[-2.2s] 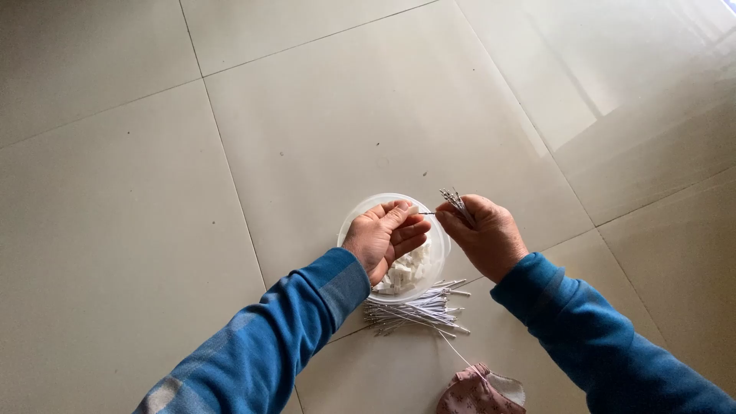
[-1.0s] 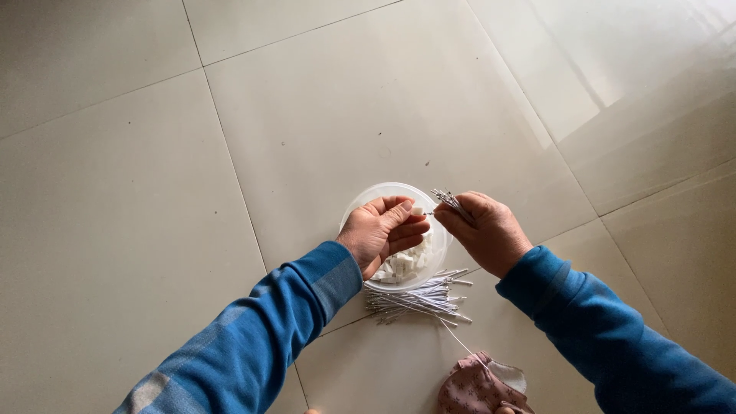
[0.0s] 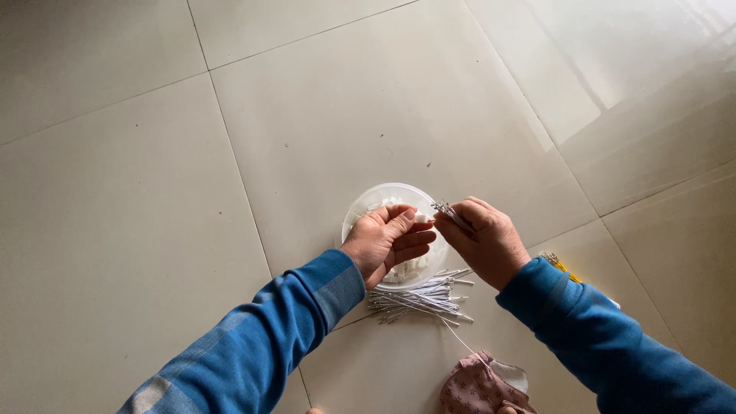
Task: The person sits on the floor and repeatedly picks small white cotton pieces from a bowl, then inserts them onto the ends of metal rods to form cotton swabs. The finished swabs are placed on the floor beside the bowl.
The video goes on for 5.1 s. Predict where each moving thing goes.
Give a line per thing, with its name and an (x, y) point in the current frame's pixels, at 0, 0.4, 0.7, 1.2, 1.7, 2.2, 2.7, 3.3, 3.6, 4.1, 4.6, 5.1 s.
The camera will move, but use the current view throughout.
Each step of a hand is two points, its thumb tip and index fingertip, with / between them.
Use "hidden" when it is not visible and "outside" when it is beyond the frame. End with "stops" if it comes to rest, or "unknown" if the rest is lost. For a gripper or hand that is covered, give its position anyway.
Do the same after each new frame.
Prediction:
bundle of white metal-tipped wires: (452, 215) (450, 220) (448, 220) (482, 189) (483, 202) (481, 181) (451, 211) (450, 213) (457, 205) (460, 212) stops
small white block piece: (422, 217) (424, 220) (424, 221) (462, 189) (459, 199) stops
left hand: (408, 209)/(407, 210) (411, 212)/(408, 212) (412, 211)/(407, 213) (413, 200)/(410, 197) (430, 214)/(419, 211) (426, 220)/(418, 211) (432, 214)/(430, 209) (435, 215)/(429, 217) (433, 215)/(429, 217) (416, 212)/(423, 212) stops
right hand: (438, 222)/(442, 223) (437, 225)/(439, 225) (435, 225)/(437, 226) (477, 196)/(480, 198) (481, 209)/(479, 208) (476, 191)/(472, 185) (444, 221)/(440, 228) (445, 227)/(443, 238) (445, 217)/(445, 226) (445, 222)/(448, 226) (448, 228)/(448, 224) (448, 226)/(448, 219)

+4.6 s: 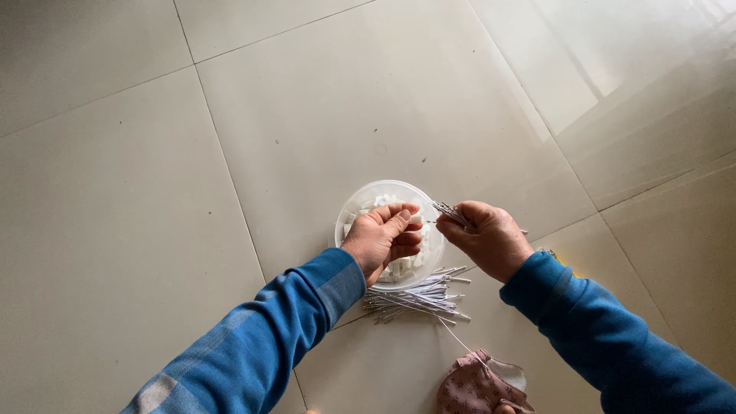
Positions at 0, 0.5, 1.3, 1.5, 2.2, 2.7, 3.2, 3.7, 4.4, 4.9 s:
bundle of white metal-tipped wires: (453, 214) (450, 213) (448, 215) (450, 210) (445, 211) (443, 216) (440, 217) (441, 218) (487, 201) (477, 180)
small white block piece: (415, 219) (418, 219) (418, 220) (408, 216) (417, 218) (416, 224) (421, 224) (422, 224) (467, 211) (467, 211)
left hand: (404, 210)/(411, 208) (407, 210)/(413, 211) (407, 210)/(412, 214) (397, 207)/(404, 211) (406, 210)/(410, 210) (407, 214)/(411, 214) (411, 218)/(413, 217) (412, 218)/(414, 216) (427, 222)/(423, 212) (418, 214)/(417, 217)
right hand: (442, 229)/(442, 225) (441, 228)/(441, 221) (443, 222)/(445, 216) (451, 215)/(455, 210) (444, 221)/(443, 225) (436, 225)/(440, 225) (433, 226)/(437, 228) (429, 226)/(439, 233) (482, 209)/(482, 206) (477, 187)/(476, 189)

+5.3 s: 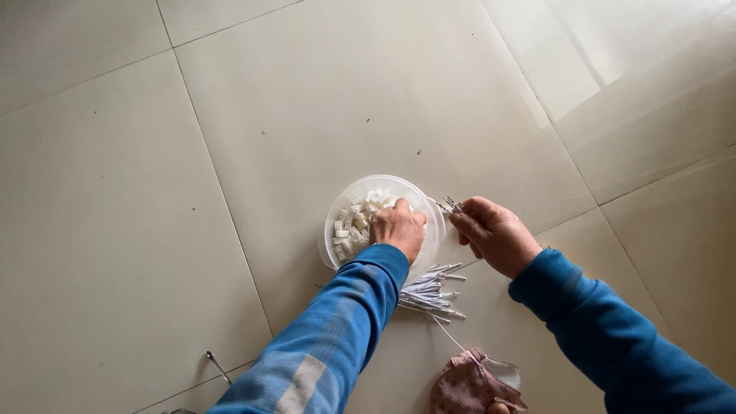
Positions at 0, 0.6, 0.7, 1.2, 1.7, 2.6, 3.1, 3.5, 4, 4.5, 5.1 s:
bundle of white metal-tipped wires: (454, 208) (449, 225) (450, 225) (451, 226) (449, 227) (456, 224) stops
left hand: (409, 225)/(412, 226) (421, 235)/(424, 222) (422, 230)/(422, 225) (422, 228)/(419, 232) (418, 230)/(416, 234) (402, 216)/(398, 218) stops
right hand: (456, 217)/(453, 224) (439, 238)/(442, 245) (438, 241)/(440, 245) (439, 237)/(438, 238) (436, 241)/(436, 234) (441, 241)/(440, 246) (442, 238)/(444, 247) (438, 239)/(442, 251) (441, 239)/(443, 245) stops

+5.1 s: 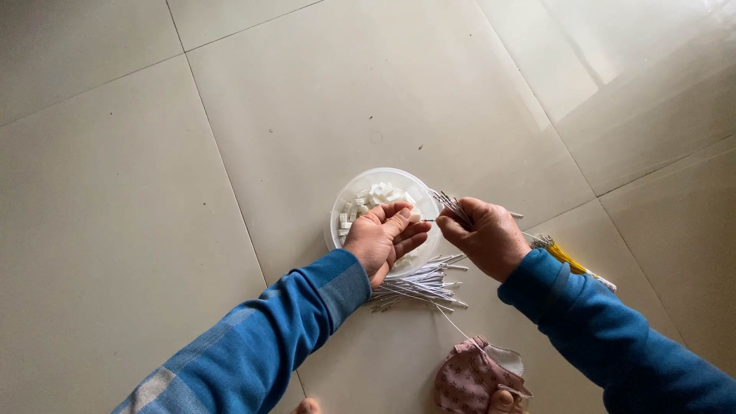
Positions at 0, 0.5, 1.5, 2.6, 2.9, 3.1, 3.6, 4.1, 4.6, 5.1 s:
bundle of white metal-tipped wires: (454, 207) (449, 208) (448, 206) (450, 202) (438, 216) (432, 217) (423, 215) (417, 217) (428, 218) (427, 211)
small white block piece: (415, 217) (420, 219) (429, 211) hidden hidden hidden hidden hidden hidden hidden
left hand: (403, 207)/(404, 207) (409, 208)/(407, 208) (416, 204)/(413, 203) (405, 248)/(401, 241) (416, 233)/(412, 214) (411, 228)/(416, 215) (392, 223)/(397, 221) (394, 227)/(393, 224) (388, 229)/(392, 211) (392, 229)/(390, 206)
right hand: (441, 221)/(442, 224) (437, 226)/(440, 224) (436, 220)/(439, 223) (445, 210)/(441, 217) (436, 227)/(433, 229) (433, 230)/(427, 228) (426, 230)/(424, 226) (423, 234)/(420, 233) (421, 234)/(422, 235) (415, 222)/(416, 228)

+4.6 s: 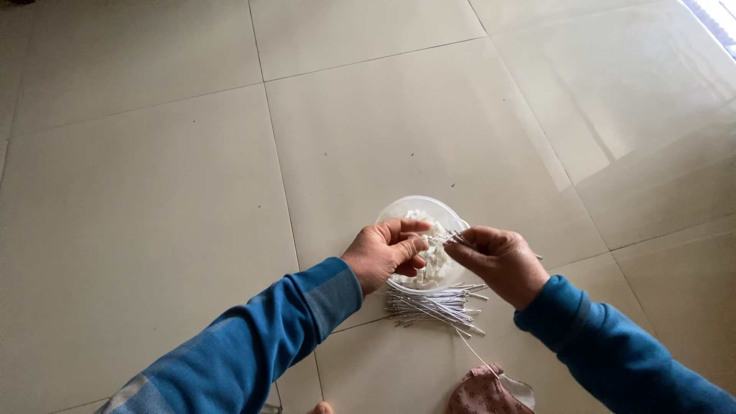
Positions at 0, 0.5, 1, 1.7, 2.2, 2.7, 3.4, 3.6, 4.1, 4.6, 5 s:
bundle of white metal-tipped wires: (458, 238) (459, 230) (467, 223) (464, 223) (468, 222) (468, 224) (493, 223) (494, 235) (493, 221) (473, 223) (467, 229)
small white block piece: hidden (424, 233) (425, 231) (430, 232) (433, 229) (438, 230) hidden hidden hidden hidden hidden
left hand: (422, 241)/(426, 228) (426, 241)/(425, 223) (416, 230)/(422, 217) (421, 233)/(426, 219) (425, 228)/(424, 215) (431, 228)/(427, 214) (399, 249)/(406, 234) (401, 260)/(401, 253) (428, 260)/(420, 255) (427, 236)/(436, 224) (445, 228)/(439, 226)
right hand: (450, 251)/(451, 252) (447, 238)/(447, 244) (451, 233)/(459, 250) (450, 232)/(459, 252) (451, 234)/(456, 245) (451, 232)/(458, 242) (488, 234)/(488, 234) (491, 246)/(492, 244) (483, 230)/(482, 225) (466, 230)/(463, 237) (458, 240)/(456, 243)

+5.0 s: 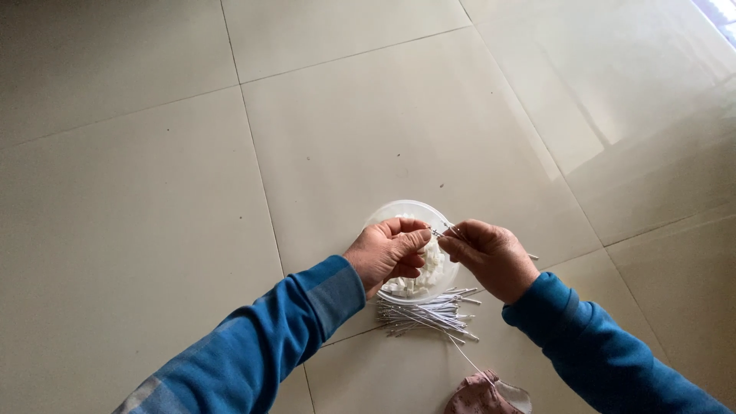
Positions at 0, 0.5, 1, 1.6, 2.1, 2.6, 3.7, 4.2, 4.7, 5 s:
left hand: (429, 232)/(423, 230) (427, 230)/(424, 234) (426, 229)/(424, 233) (409, 218)/(411, 218) (404, 218)/(406, 222) (409, 220)/(408, 224) (409, 224)/(402, 227) (413, 225)/(406, 228) stops

